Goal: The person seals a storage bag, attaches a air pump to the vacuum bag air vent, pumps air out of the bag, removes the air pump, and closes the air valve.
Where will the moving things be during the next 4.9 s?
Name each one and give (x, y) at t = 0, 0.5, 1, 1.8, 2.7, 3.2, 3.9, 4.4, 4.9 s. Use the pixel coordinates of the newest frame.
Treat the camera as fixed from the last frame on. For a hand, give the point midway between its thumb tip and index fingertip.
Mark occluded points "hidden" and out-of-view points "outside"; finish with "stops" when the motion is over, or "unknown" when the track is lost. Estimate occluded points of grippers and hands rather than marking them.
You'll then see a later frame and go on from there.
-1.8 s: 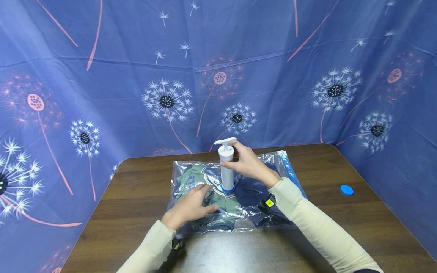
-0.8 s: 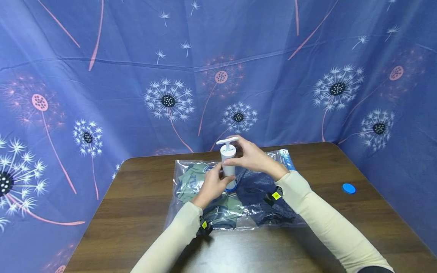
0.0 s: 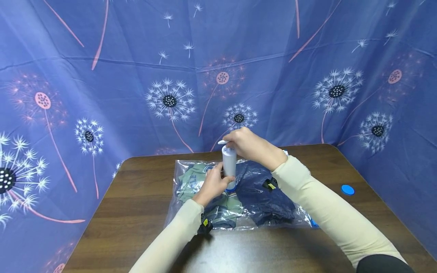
right hand: (228, 145) (229, 142) (226, 110) (226, 142) (225, 135) (224, 107) (226, 143) stops

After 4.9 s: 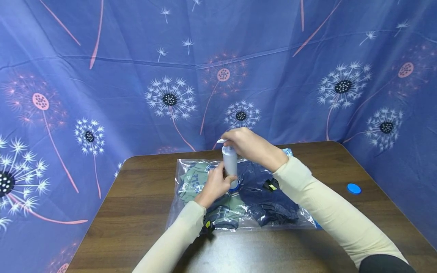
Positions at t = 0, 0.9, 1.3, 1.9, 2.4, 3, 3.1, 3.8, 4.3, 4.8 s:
right hand: (227, 143) (225, 117) (225, 107) (228, 143) (229, 145) (228, 146) (228, 145) (226, 120) (227, 125) (231, 144)

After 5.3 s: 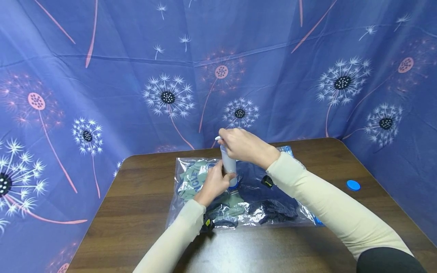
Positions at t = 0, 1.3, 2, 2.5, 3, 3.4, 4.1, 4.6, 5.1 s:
right hand: (226, 143) (226, 127) (229, 128) (229, 142) (227, 142) (228, 143) (225, 130) (223, 115) (225, 142)

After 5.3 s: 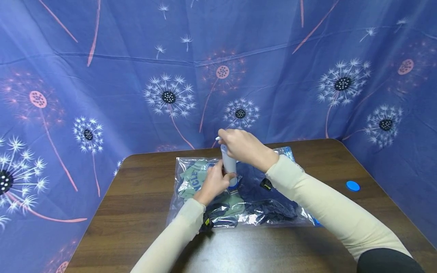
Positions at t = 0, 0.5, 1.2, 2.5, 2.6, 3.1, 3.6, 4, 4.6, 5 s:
right hand: (226, 142) (227, 142) (227, 142) (220, 116) (221, 124) (225, 142) (226, 143) (226, 142) (228, 143) (225, 130)

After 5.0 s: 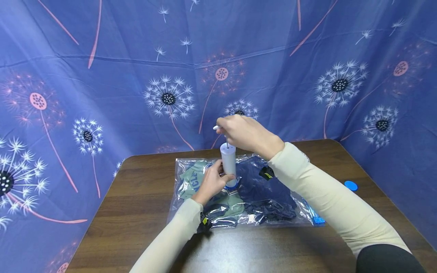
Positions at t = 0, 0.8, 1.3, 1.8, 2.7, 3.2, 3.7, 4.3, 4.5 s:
right hand: (225, 131) (224, 127) (227, 143) (227, 144) (225, 128) (221, 106) (224, 128) (227, 145) (227, 145)

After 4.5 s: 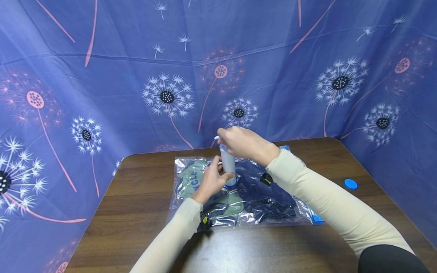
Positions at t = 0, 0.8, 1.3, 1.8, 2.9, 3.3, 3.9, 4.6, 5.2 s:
right hand: (226, 144) (230, 143) (225, 122) (225, 107) (226, 143) (228, 143) (229, 141) (225, 111) (225, 121)

